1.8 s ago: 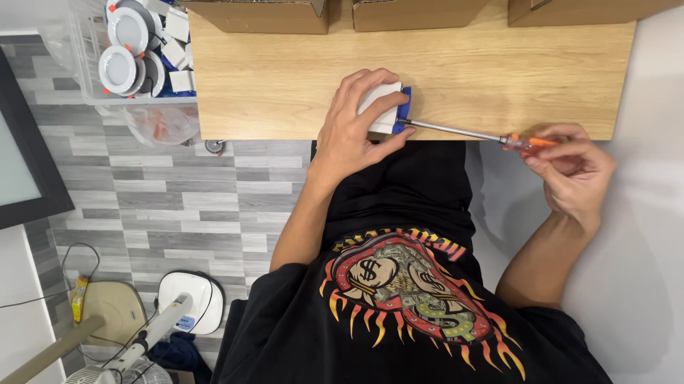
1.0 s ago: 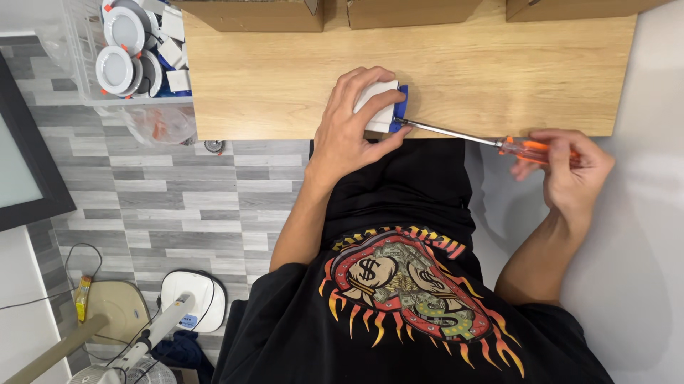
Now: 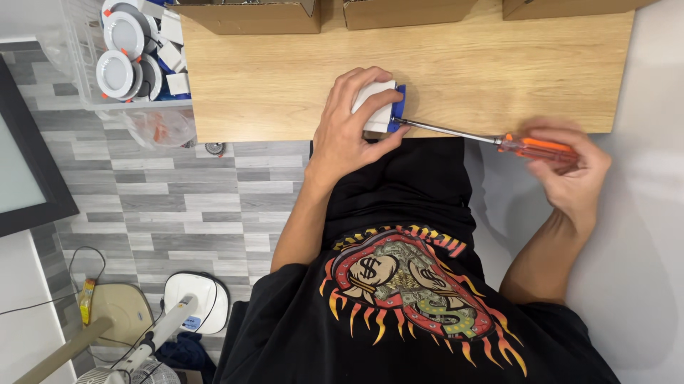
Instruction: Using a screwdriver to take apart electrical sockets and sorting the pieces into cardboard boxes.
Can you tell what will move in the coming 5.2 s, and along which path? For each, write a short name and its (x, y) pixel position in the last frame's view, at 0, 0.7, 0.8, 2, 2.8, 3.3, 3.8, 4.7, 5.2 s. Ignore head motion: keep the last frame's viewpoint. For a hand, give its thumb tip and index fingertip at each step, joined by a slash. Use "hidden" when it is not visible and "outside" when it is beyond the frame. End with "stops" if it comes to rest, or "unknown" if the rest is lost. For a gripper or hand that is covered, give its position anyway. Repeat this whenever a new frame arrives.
orange-handled screwdriver: (491, 140) (491, 141) (492, 140) (492, 139) (503, 139) (515, 133) (535, 123) (514, 144) (505, 146)
small silver screw: (393, 119) (394, 120) (395, 120) (396, 122) (403, 117) (300, 8) hidden hidden hidden
left hand: (406, 122)/(398, 96) (389, 124)/(398, 97) (389, 123)/(398, 97) (389, 122)/(398, 97) (405, 116)/(403, 105) (306, 14)/(300, 17) (364, 67)/(364, 62) (407, 126)/(396, 111) (407, 134)/(399, 123)
right hand: (530, 163)/(535, 134) (536, 142)/(535, 136) (534, 148)/(540, 138) (532, 153)/(550, 136) (541, 157)/(562, 147) (561, 155)/(574, 149) (590, 155)/(589, 145) (586, 151)/(588, 149) (570, 152)/(575, 151)

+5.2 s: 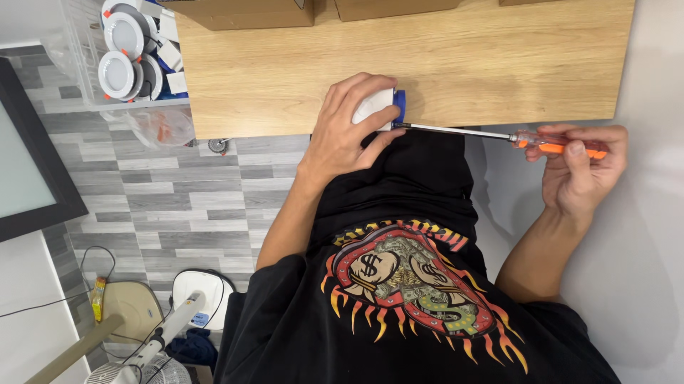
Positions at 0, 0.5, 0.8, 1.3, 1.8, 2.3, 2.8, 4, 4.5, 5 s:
left hand: (404, 126)/(395, 114) (400, 126)/(406, 112) (399, 124)/(410, 112) stops
right hand: (572, 140)/(578, 139) (570, 133)/(564, 132) (550, 138)/(547, 133) (525, 155)/(548, 151) (537, 152)/(553, 133) (544, 136)/(539, 135) (559, 129)/(536, 133) (552, 135)/(546, 135) (554, 133)/(540, 133) (556, 126)/(547, 119)

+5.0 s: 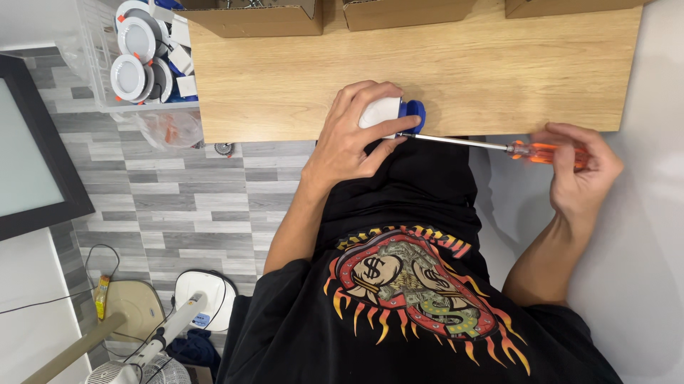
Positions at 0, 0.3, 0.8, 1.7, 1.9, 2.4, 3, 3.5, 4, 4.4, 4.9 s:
orange-handled screwdriver: (499, 147) (503, 149) (505, 147) (512, 151) (519, 153) (527, 147) (532, 131) (525, 138) (512, 142) (508, 141) (501, 142)
small silver screw: (402, 134) (402, 135) (402, 135) (405, 131) (412, 136) outside hidden hidden hidden hidden hidden
left hand: (402, 131)/(416, 121) (401, 132)/(415, 122) (395, 131)/(415, 119) (406, 125)/(413, 119) (409, 131)/(411, 133) outside (412, 142)/(395, 100) (411, 133)/(399, 109) (409, 133)/(403, 115) (408, 131)/(410, 114) (405, 130)/(411, 115)
right hand: (560, 135)/(552, 128) (542, 155)/(560, 143) (548, 153)/(556, 144) (556, 166)/(570, 156) (565, 171)/(580, 159) (578, 169)/(588, 158) (589, 157)/(598, 145) (604, 152)/(599, 146) (586, 146)/(580, 142) (587, 139)/(567, 141) (539, 158)/(556, 149)

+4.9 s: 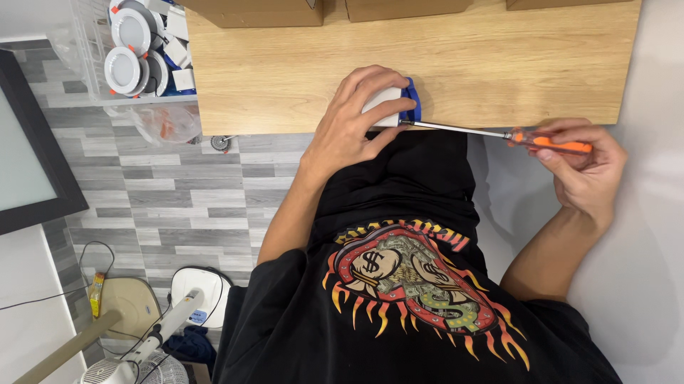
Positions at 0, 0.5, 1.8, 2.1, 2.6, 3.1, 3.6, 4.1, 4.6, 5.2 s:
right hand: (539, 151)/(556, 142) (552, 137)/(550, 127) (546, 137)/(546, 127) (533, 151)/(556, 136) (537, 148)/(555, 136) (540, 149)/(552, 138) (545, 137)/(545, 134) (554, 125)/(544, 129) (568, 130)/(551, 125) (555, 152)/(566, 148)

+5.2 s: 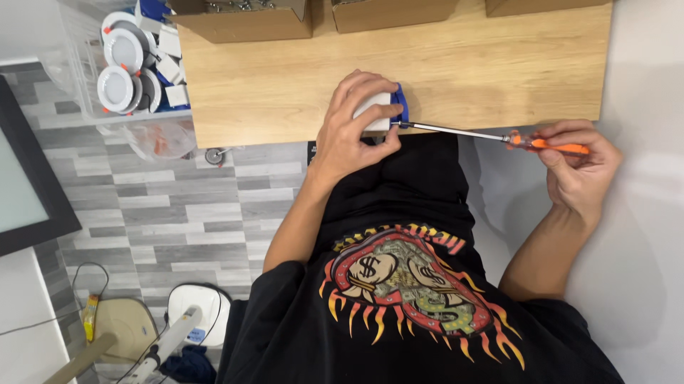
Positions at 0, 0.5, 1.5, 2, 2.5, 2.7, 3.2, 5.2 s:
orange-handled screwdriver: (496, 138) (511, 134) (484, 80) (479, 82) (468, 70) (465, 68) (482, 51) (455, 65)
white socket housing: (373, 113) (369, 107) (378, 106) (392, 103) (391, 90) (387, 92) (385, 100) (385, 100)
blue and black socket insert: (400, 106) (394, 106) (397, 105) (395, 98) (389, 85) (384, 88) (416, 61) hidden
left hand: (394, 121)/(400, 110) (392, 115)/(389, 113) (394, 137)/(407, 74) (406, 129)/(418, 79) (400, 129)/(408, 76) (395, 129)/(401, 78) (423, 133)/(441, 48) unknown
right hand: (544, 149)/(553, 144) (556, 148)/(568, 145) (518, 85)/(525, 84) (508, 93)/(512, 89) (496, 79)/(495, 75) (487, 64)/(490, 60) (439, 80)/(452, 34) (447, 63)/(443, 60)

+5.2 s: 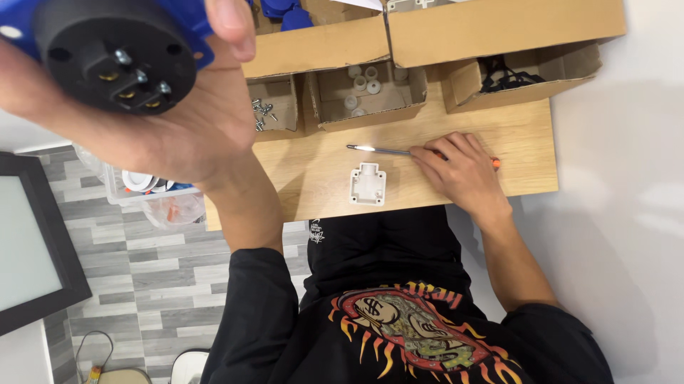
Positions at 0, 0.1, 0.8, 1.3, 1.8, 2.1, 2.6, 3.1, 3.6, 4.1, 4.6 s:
orange-handled screwdriver: (424, 155) (426, 156) (447, 58) (395, 52) (377, 38) (380, 40) (360, 41) (353, 44) (354, 41) (359, 46) (351, 57)
blue and black socket insert: (115, 45) (114, 48) (173, 59) (162, 48) (154, 22) (166, 14) (129, 4) (140, 11) (145, 9) outside (131, 6)
left hand: outside outside (44, 6)/outside outside outside outside outside outside outside outside outside
right hand: (418, 153)/(414, 152) (421, 155)/(417, 153) (477, 50)/(453, 53) (427, 34)/(397, 47) (400, 19)/(373, 37) (396, 34)/(370, 29) (388, 24)/(354, 37) (374, 26)/(344, 42) (383, 19)/(344, 36) (378, 43)/(350, 41) (388, 30)/(346, 50)

